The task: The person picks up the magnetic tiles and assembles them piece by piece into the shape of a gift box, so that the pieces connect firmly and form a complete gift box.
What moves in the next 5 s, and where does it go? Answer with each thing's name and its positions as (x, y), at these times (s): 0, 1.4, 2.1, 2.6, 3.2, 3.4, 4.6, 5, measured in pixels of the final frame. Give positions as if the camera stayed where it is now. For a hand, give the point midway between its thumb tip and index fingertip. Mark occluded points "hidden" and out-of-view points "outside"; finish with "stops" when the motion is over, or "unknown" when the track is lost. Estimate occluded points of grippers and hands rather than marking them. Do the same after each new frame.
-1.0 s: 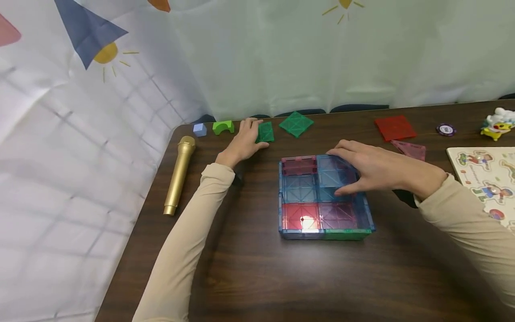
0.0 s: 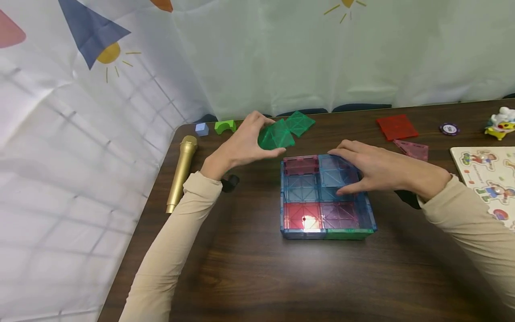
green square magnetic tile: (276, 135) (306, 171) (306, 171) (307, 171) (307, 172) (308, 171) (301, 172) (301, 172)
green square magnetic tile: (299, 123) (299, 123) (299, 123) (299, 123) (299, 123) (299, 123) (292, 130) (274, 125)
left hand: (271, 137) (303, 172) (303, 172) (304, 172) (306, 173) (307, 172) (282, 128) (263, 129)

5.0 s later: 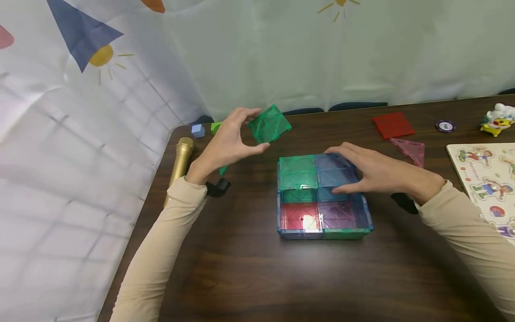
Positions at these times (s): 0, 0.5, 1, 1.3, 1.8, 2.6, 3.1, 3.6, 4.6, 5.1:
green square magnetic tile: (270, 125) (300, 209) stops
red square magnetic tile: (394, 125) (394, 125) (394, 125) (394, 125) (389, 123) (380, 107) (341, 191) (344, 207) stops
green triangular magnetic tile: (223, 170) (223, 170) (223, 170) (223, 170) (223, 170) (223, 170) (223, 170) (223, 170) (223, 170) (230, 154)
left hand: (259, 130) (289, 213) (281, 184) (277, 162) (274, 163) (274, 163) (274, 163) (275, 163) (274, 162) (221, 146)
right hand: (323, 173) (323, 173) (322, 173) (325, 167) (384, 119) (377, 105) (334, 193) (334, 214) stops

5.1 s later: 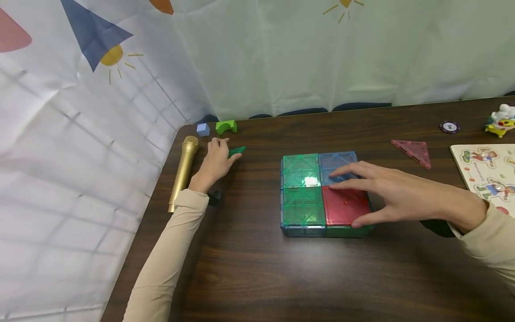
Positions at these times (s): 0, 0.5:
left hand: (226, 145) (225, 157)

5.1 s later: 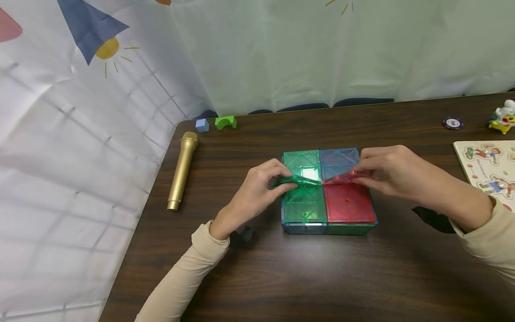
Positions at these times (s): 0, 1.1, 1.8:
left hand: (288, 187) (268, 191) (286, 206)
right hand: (350, 185) (382, 175) (351, 212)

